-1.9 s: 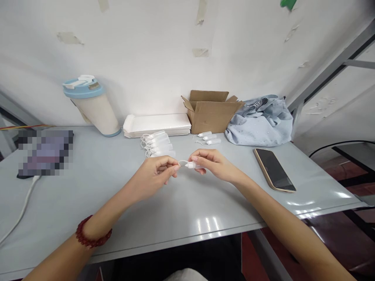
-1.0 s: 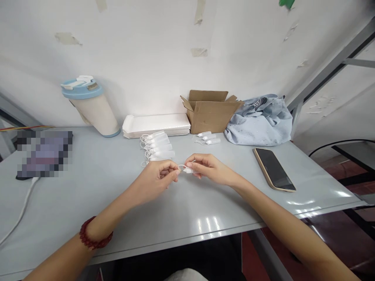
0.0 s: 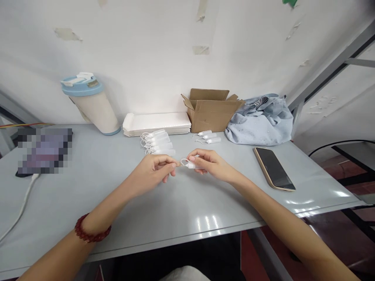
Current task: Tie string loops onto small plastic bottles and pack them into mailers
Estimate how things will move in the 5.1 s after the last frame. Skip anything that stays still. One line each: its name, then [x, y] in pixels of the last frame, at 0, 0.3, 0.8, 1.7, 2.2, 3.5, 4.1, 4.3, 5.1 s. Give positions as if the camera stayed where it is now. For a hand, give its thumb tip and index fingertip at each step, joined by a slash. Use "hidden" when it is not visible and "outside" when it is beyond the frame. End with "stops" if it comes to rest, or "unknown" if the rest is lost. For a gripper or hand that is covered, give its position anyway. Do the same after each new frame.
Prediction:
small plastic bottle with string: [194, 165] [191, 171] [166, 166] [164, 169] [163, 170] hidden hidden hidden hidden
small plastic bottle with string: [214, 140] [214, 140] [213, 140] [213, 141] [212, 139] [195, 159] [192, 163] stops
left hand: [178, 165]/[179, 171] [183, 173]/[181, 179] [157, 170]/[151, 177] [150, 164]/[149, 168] [153, 157]/[153, 160] [178, 171]/[180, 173] [179, 165]/[179, 172] stops
right hand: [190, 158]/[188, 166] [186, 165]/[184, 170] [201, 147]/[201, 149] [214, 149]/[208, 143] [216, 146]/[211, 141] [193, 156]/[188, 162] [190, 161]/[186, 167] [190, 161]/[186, 167] [189, 164]/[184, 168]

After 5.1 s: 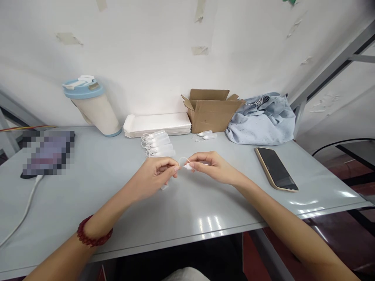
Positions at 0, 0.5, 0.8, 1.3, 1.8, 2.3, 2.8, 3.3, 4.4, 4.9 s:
small plastic bottle with string: [192, 167] [190, 170] [189, 171] [192, 168] [169, 163] [162, 170] stops
small plastic bottle with string: [210, 137] [210, 137] [210, 137] [210, 137] [210, 137] [210, 137] [210, 138] [213, 142] [255, 175] [253, 174]
left hand: [180, 167]/[180, 175] [182, 171]/[180, 180] [182, 173]/[180, 181] [177, 164]/[175, 175] [157, 158]/[150, 168] [151, 161]/[140, 172] [150, 149]/[140, 162] [162, 153]/[156, 166] [168, 156]/[161, 169] [170, 157]/[163, 170]
right hand: [189, 164]/[184, 169] [188, 169]/[185, 167] [187, 170]/[184, 168] [188, 165]/[187, 164] [197, 149]/[196, 148] [211, 147]/[207, 138] [211, 145]/[208, 137] [213, 146]/[207, 143] [250, 173]/[245, 163] [258, 179]/[249, 169]

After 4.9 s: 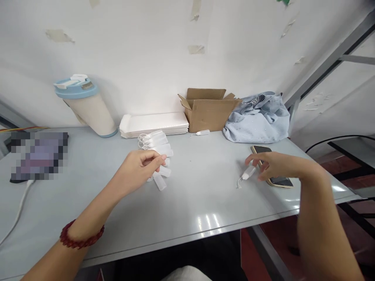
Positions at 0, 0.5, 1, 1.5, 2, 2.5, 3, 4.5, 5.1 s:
small plastic bottle with string: [249, 172] [194, 155] [188, 157] [190, 157] [187, 164] [186, 165] [187, 165] [188, 168] [188, 173]
left hand: [167, 157]/[160, 171] [172, 160]/[172, 155] [173, 166]/[173, 167] [173, 162]/[172, 160] [172, 161]/[173, 169] [173, 163]/[175, 170] [172, 163]/[175, 170] [171, 163]/[170, 173] [176, 174]/[175, 181]
right hand: [254, 176]/[245, 167] [193, 160]/[190, 159] [187, 157]/[186, 164] [188, 156]/[189, 165] [185, 163]/[182, 169] [183, 165]/[180, 171] [184, 164]/[181, 171] [183, 168]/[182, 175] [182, 176]/[183, 181]

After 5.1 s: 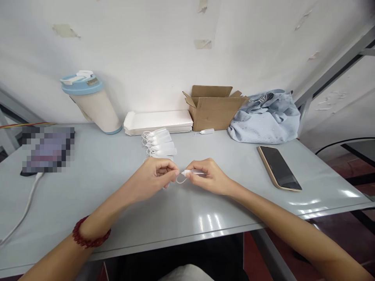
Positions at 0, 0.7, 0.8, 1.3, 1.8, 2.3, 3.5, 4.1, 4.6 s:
small plastic bottle with string: [192, 173] [182, 163] [172, 157] [164, 161] [166, 163] [166, 163] hidden hidden hidden
small plastic bottle with string: [207, 131] [207, 131] [207, 131] [206, 132] [209, 136] [200, 145] [191, 160] [192, 162] [190, 164]
left hand: [180, 173]/[179, 180] [169, 162]/[165, 171] [158, 156]/[154, 165] [151, 157]/[145, 169] [154, 147]/[149, 158] [168, 154]/[168, 153] [176, 158]/[173, 171] [176, 162]/[176, 170] [178, 163]/[175, 172]
right hand: [186, 175]/[186, 180] [189, 159]/[187, 159] [198, 147]/[195, 143] [209, 141]/[205, 131] [209, 140]/[207, 135] [199, 145]/[196, 145] [191, 159]/[187, 159] [189, 163]/[184, 161] [188, 164]/[185, 158]

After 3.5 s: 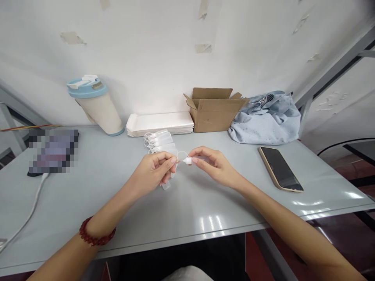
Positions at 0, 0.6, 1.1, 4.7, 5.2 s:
left hand: [178, 158]/[174, 171] [178, 163]/[177, 171] [179, 163]/[177, 172] [147, 139]/[149, 142] [144, 137]/[148, 139]

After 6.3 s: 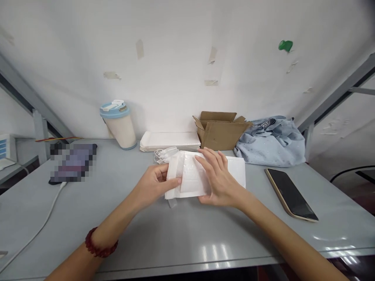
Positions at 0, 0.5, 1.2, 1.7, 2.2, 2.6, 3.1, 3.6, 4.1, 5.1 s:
white bubble mailer: [205, 176] [220, 166] [223, 163] [222, 164] [221, 165] [215, 173] [218, 167] [219, 167] [219, 167] [215, 174]
small plastic bottle with string: hidden hidden [174, 158] [173, 159] [173, 157] [182, 168] hidden hidden hidden hidden
small plastic bottle with string: hidden hidden hidden hidden hidden hidden [170, 152] [170, 152] [173, 156] [183, 169]
left hand: [184, 179]/[183, 176] [164, 156]/[163, 167] [165, 161]/[167, 157] [163, 163]/[164, 161] [163, 157]/[163, 158] [179, 171]/[181, 172] [159, 157]/[161, 152] [153, 153]/[155, 142] [163, 158]/[163, 155] [178, 175]/[189, 179]
right hand: [199, 191]/[194, 159] [211, 169]/[204, 158] [212, 166]/[208, 153] [211, 167]/[206, 155] [210, 170]/[204, 157] [205, 178]/[197, 165] [209, 172]/[203, 158] [210, 171]/[203, 158] [209, 172]/[202, 158] [205, 179]/[196, 167]

